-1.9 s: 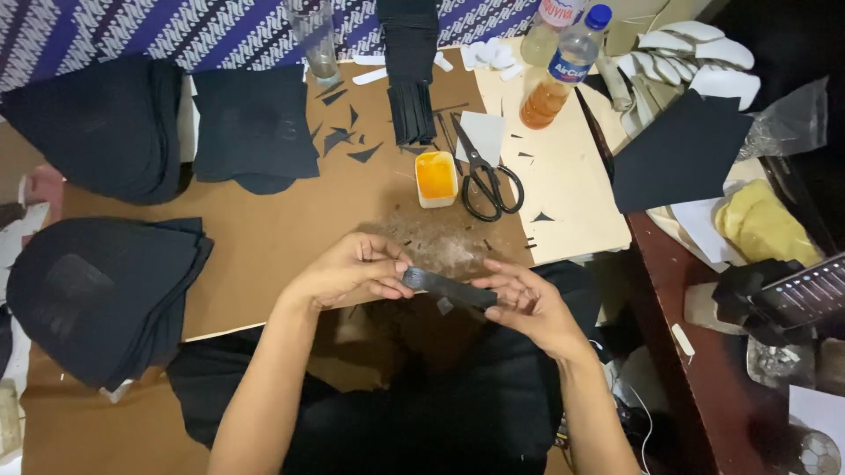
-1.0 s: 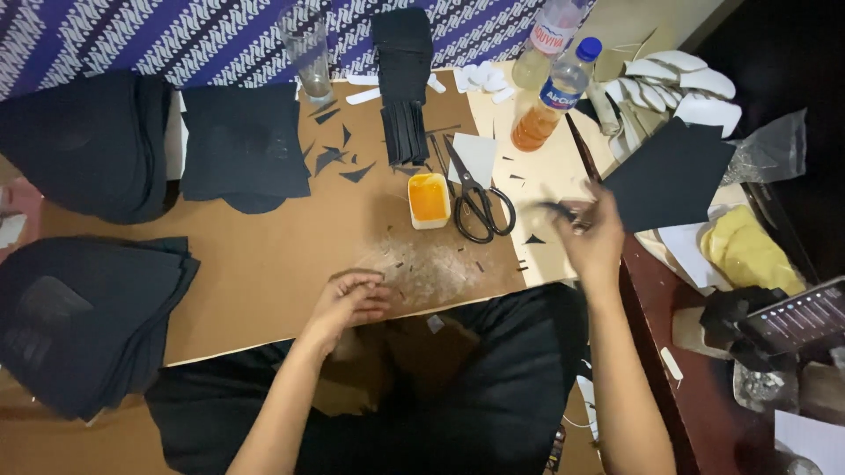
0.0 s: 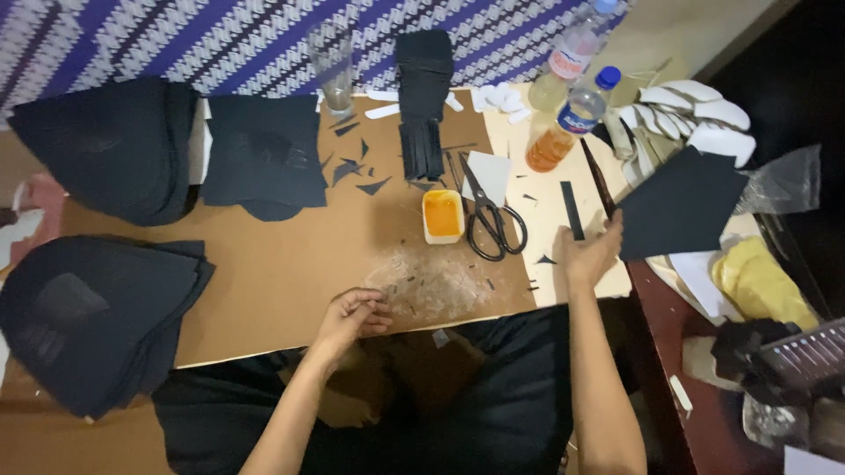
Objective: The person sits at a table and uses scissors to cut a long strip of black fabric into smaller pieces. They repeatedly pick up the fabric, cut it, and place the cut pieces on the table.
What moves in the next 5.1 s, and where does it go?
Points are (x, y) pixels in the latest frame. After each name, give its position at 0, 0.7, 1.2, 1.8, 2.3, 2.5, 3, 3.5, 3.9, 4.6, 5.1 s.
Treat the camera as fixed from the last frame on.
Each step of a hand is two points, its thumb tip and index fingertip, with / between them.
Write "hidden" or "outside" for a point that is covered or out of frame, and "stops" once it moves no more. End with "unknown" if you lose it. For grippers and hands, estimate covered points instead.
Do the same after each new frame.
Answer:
black fabric strip: hidden hidden (405, 155) (356, 162) (444, 287) (426, 295) (419, 298) (418, 299) (419, 297) (417, 299) (410, 300)
left hand: (374, 302)/(382, 295) (416, 184)/(414, 166) (404, 168)/(403, 164) (333, 156)/(328, 153) (425, 286)/(418, 275) (413, 286)/(406, 286) (406, 296)/(399, 297) (406, 296)/(397, 296) (405, 295)/(397, 295) (391, 300)/(384, 298) (378, 305)/(373, 305)
right hand: (567, 230)/(618, 211) (428, 244)/(447, 221) (423, 225)/(443, 221) (452, 247)/(461, 238) (536, 273)/(532, 260) (485, 302)/(486, 281) (448, 318)/(443, 290) (447, 316)/(445, 291) (448, 309)/(446, 284) (422, 326)/(426, 290) (396, 338)/(400, 298)

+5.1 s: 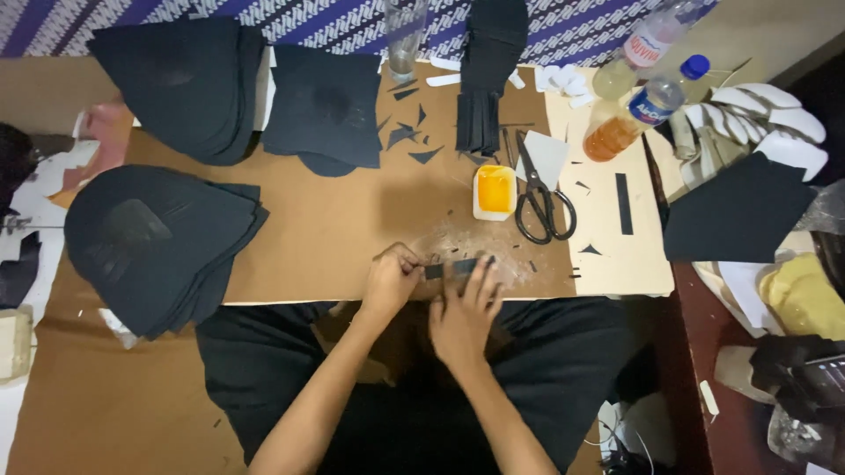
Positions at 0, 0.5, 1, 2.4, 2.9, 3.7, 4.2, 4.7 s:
black fabric strip: (456, 268) (464, 266) (463, 267) (459, 267) (463, 267) (465, 265) (472, 265) (548, 312)
left hand: (423, 269)/(417, 268) (398, 255)/(400, 253) (399, 257)/(402, 255) (424, 280)/(427, 268) (425, 269)/(425, 270) (424, 271)/(429, 276) (458, 274)/(459, 273) (531, 290)/(525, 287)
right hand: (438, 302)/(448, 263) (420, 306)/(428, 282) (442, 299)/(438, 267) (492, 291)/(492, 265) (518, 300)/(538, 271) (539, 302)/(577, 278) (538, 304)/(579, 279) (631, 305)/(576, 267)

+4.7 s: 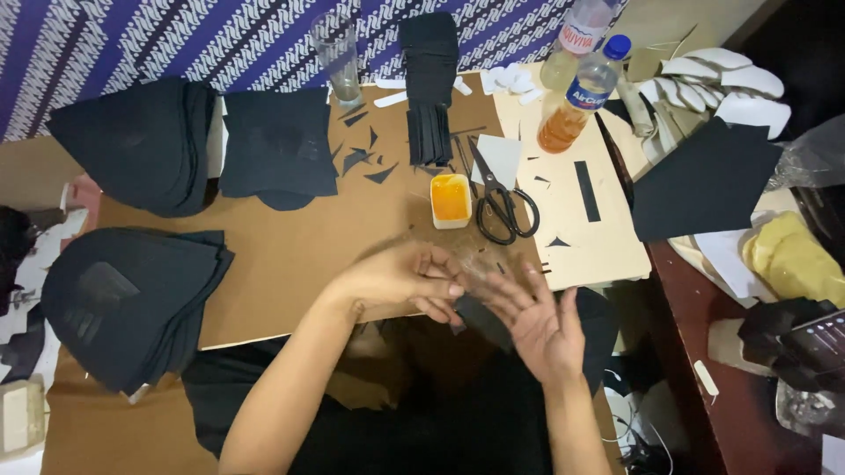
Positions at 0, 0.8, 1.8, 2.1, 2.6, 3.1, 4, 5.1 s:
black fabric strip: (481, 314) (503, 308) (570, 187) stops
black fabric strip: hidden hidden hidden hidden hidden hidden (397, 139) (437, 269)
black fabric strip: hidden hidden hidden hidden hidden hidden (402, 122) (391, 140)
left hand: (465, 294)/(468, 291) (431, 274)/(444, 271) (370, 274)/(370, 270) (368, 276)/(368, 269) (349, 235)/(351, 254) (343, 232)/(346, 223) (400, 146)/(395, 145) (419, 275)/(410, 277)
right hand: (585, 293)/(528, 262) (513, 331)/(536, 278) (565, 199)/(604, 181) (553, 201)/(610, 185) (497, 207)/(513, 192) (429, 219)/(448, 199) (449, 217)/(463, 220) (493, 275)/(490, 258)

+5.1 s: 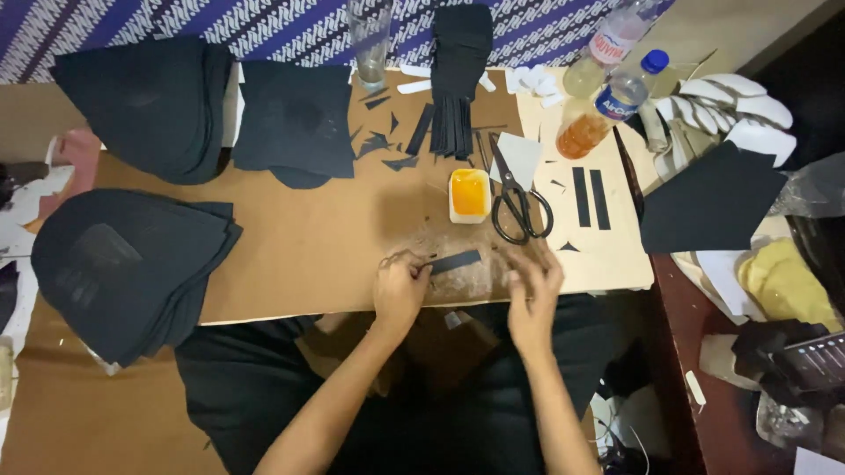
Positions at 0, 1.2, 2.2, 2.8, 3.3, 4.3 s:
left hand: (431, 267)/(422, 268) (429, 271)/(420, 269) (421, 269)/(415, 270) (420, 269)/(415, 270) (408, 272)/(409, 265) (395, 260)/(401, 258)
right hand: (512, 274)/(510, 256) (472, 277)/(471, 248) (439, 300)/(441, 265) (471, 284)/(469, 253) (486, 237)/(494, 212) (473, 223)/(489, 219)

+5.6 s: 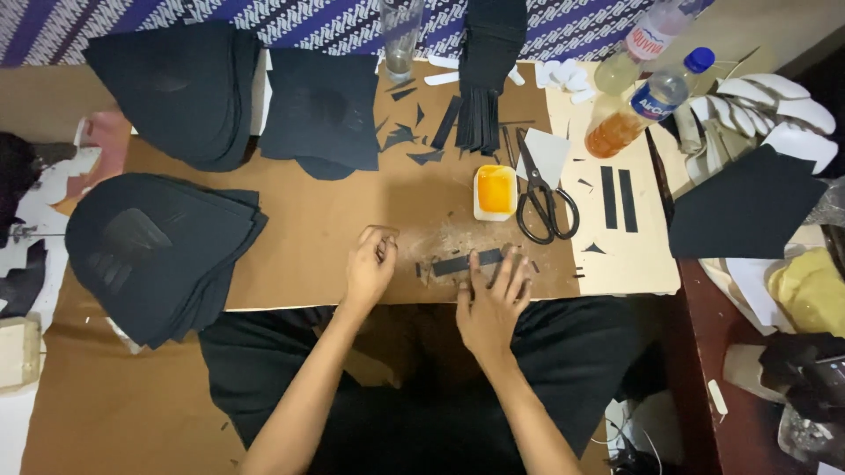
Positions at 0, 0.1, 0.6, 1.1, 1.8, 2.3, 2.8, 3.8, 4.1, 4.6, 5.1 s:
right hand: (470, 279)/(480, 253) (448, 295)/(453, 258) (446, 290)/(446, 260) (455, 291)/(449, 260) (438, 297)/(435, 269) (456, 300)/(451, 280) (444, 299)/(455, 282) (427, 309)/(431, 277) (421, 300)/(427, 278) (521, 265)/(535, 237) (514, 252)/(526, 238)

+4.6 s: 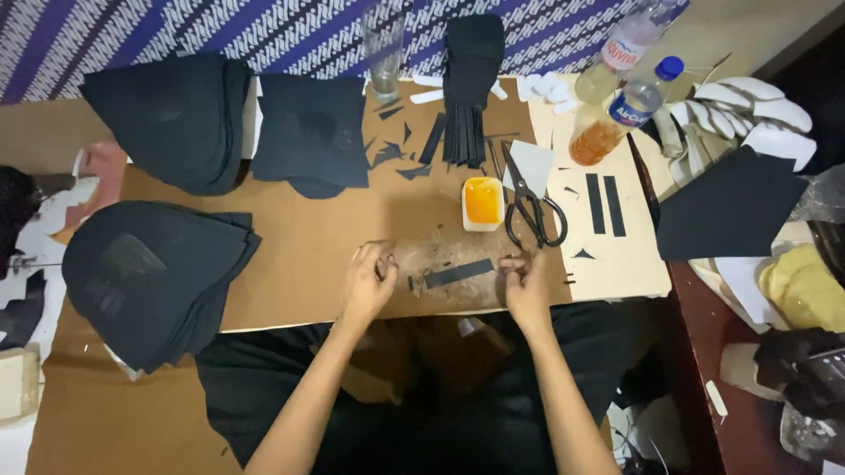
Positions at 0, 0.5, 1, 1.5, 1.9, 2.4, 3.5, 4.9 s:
black fabric strip: (458, 273) (460, 273) (458, 273) (456, 273) (457, 275) (459, 272) (513, 269) (581, 199)
right hand: (512, 273)/(524, 245) (504, 261)/(517, 246) (505, 269)/(510, 245) (474, 283)/(498, 256) (487, 262)/(513, 248) (494, 262)/(510, 240) (573, 283)/(587, 244) (588, 227)/(603, 214)

